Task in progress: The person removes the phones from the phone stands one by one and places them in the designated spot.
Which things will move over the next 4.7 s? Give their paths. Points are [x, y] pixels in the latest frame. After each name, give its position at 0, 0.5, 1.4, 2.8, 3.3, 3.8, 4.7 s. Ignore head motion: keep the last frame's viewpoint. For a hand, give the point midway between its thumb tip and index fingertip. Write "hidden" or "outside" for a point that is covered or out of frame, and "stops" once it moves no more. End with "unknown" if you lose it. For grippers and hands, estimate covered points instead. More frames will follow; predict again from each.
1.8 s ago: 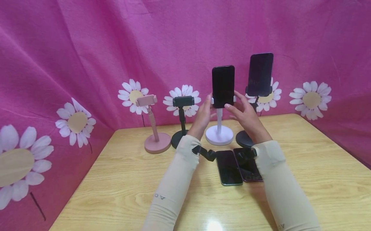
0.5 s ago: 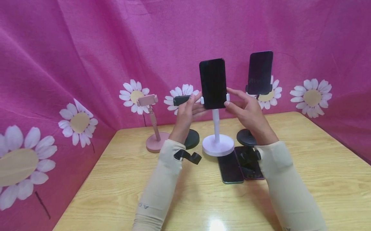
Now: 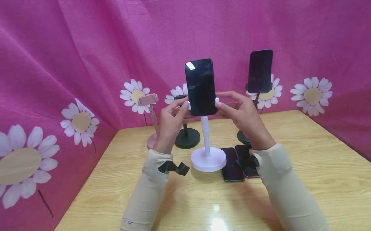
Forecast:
white phone stand: [206, 138] [193, 147] [190, 151] stops
black smartphone: [201, 87] [188, 101] [188, 111] [189, 114] [188, 113] [184, 113] [185, 113]
left hand: [192, 101] [181, 117] [182, 128] stops
right hand: [217, 101] [205, 114] [203, 124] [204, 127] [197, 115] [181, 105] [181, 105]

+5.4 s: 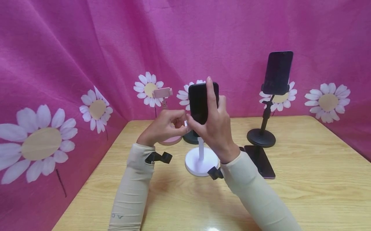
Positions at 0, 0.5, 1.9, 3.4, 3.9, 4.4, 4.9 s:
black smartphone: [202, 108] [202, 109] [200, 114] [270, 126] [287, 152] [286, 161] [283, 163]
right hand: [199, 100] [200, 100] [197, 105] [265, 117] [279, 140] [278, 149] [278, 155]

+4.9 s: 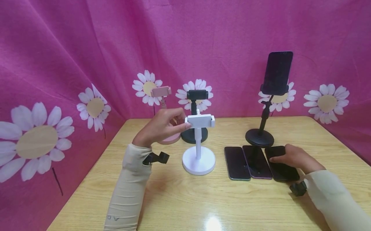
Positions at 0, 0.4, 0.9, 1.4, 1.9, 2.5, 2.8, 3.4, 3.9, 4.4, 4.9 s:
white phone stand: [198, 144] [198, 144] [198, 144] [192, 144] [169, 141] [149, 137] stops
left hand: [190, 125] [190, 125] [190, 125] [180, 125] [155, 122] [133, 117] [132, 117] [134, 97] [239, 87] [255, 87] [257, 86]
right hand: [276, 156] [275, 158] [274, 159] [275, 159] [275, 159] [275, 159] [275, 159] [275, 156] [280, 114] [285, 94] [285, 89]

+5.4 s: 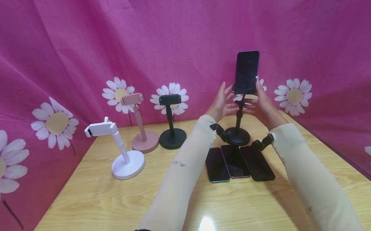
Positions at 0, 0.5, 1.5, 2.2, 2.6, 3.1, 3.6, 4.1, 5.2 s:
black phone stand with wide base: [239, 115] [237, 108] [198, 131] [181, 158] stops
blue-edged smartphone: [246, 73] [248, 60] [198, 73] [175, 100] [176, 105] [176, 105] [175, 105] [176, 105] [173, 106]
left hand: [230, 85] [228, 75] [177, 97] [156, 123] [159, 127] [159, 127] [159, 126] [167, 128] [170, 128]
right hand: [252, 87] [251, 76] [206, 92] [188, 118] [188, 123] [188, 125] [188, 126] [195, 115] [169, 101]

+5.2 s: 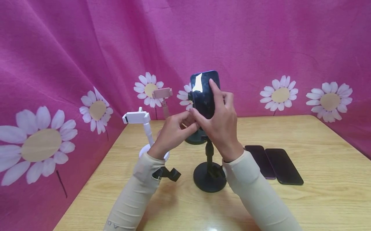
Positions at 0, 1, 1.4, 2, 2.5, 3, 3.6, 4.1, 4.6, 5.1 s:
blue-edged smartphone: [206, 101] [207, 101] [211, 101] [206, 103] [211, 99] [238, 86] [276, 111] [312, 159] [310, 164] [306, 166]
right hand: [203, 96] [204, 96] [209, 94] [205, 96] [213, 91] [240, 82] [276, 101] [301, 146] [302, 155] [299, 152]

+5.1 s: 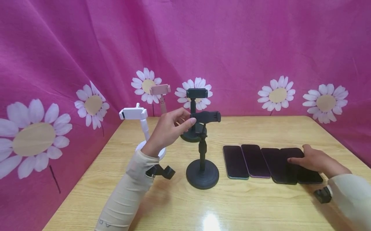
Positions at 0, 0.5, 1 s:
black phone stand with wide base: [203, 150] [193, 140] hidden
left hand: [196, 120] [186, 112] unknown

